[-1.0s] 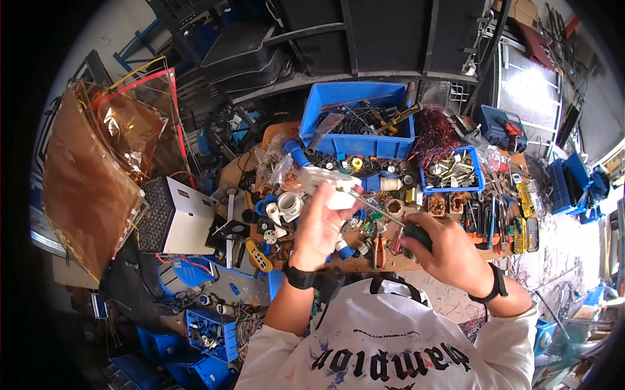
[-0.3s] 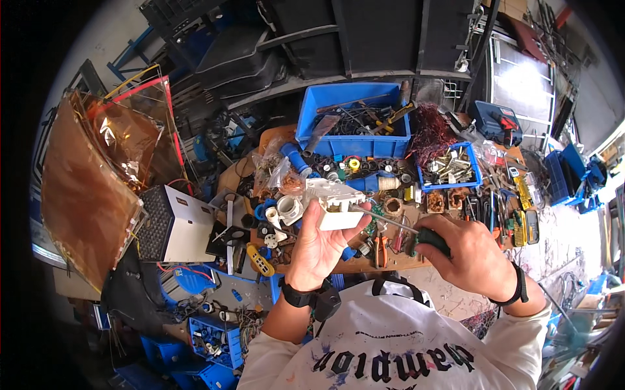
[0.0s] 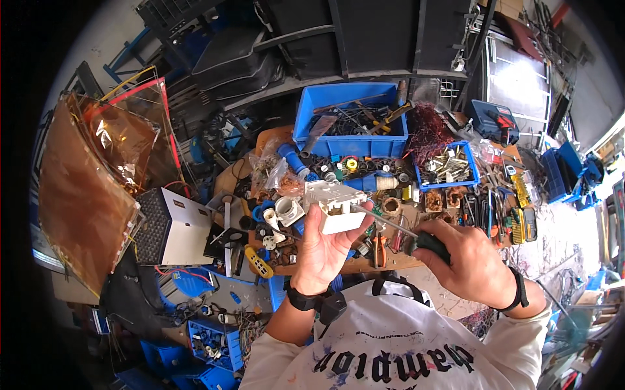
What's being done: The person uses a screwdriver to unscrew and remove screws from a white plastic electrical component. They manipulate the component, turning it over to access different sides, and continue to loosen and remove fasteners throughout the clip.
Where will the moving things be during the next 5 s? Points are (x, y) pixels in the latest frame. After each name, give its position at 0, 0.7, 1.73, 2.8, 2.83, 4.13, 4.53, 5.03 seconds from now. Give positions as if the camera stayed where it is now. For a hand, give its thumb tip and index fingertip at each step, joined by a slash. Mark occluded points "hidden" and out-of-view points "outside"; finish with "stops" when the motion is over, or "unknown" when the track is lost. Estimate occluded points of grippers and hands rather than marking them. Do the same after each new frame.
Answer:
white plastic electrical housing: (336, 208) (337, 206) (320, 202) (322, 201) (322, 200) (329, 224) (379, 231) (440, 244)
green-handled screwdriver: (410, 234) (397, 232) (440, 231) (382, 237) (380, 236) (403, 233) (439, 237) (483, 255)
left hand: (307, 202)/(342, 188) (318, 205)/(350, 192) (335, 219)/(329, 190) (354, 220)/(305, 192) (353, 219)/(304, 191) (315, 257)/(326, 185) (397, 250)/(381, 194) (442, 247)/(451, 218)
right hand: (423, 256)/(427, 237) (404, 250)/(415, 233) (453, 248)/(452, 227) (393, 260)/(397, 236) (392, 260)/(396, 236) (404, 258)/(410, 236) (441, 262)/(444, 241) (487, 277)/(486, 258)

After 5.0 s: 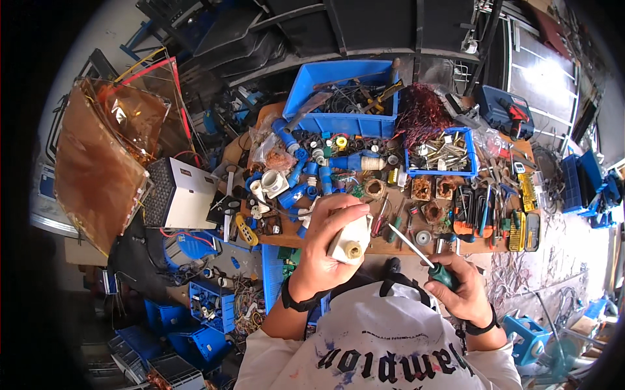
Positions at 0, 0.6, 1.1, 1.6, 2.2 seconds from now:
white plastic electrical housing: (351, 237) (358, 232) (356, 244) (356, 252) (346, 252)
green-handled screwdriver: (426, 260) (443, 267) (455, 280) (454, 291) (435, 291)
left hand: (361, 240)/(362, 210) (366, 242)/(381, 204) (371, 248)/(383, 229) (374, 256)/(387, 242) (351, 253)/(371, 230)
right hand: (424, 288)/(430, 265) (446, 294)/(448, 268) (465, 302)/(467, 274) (471, 315)/(469, 282) (460, 309)/(461, 284)

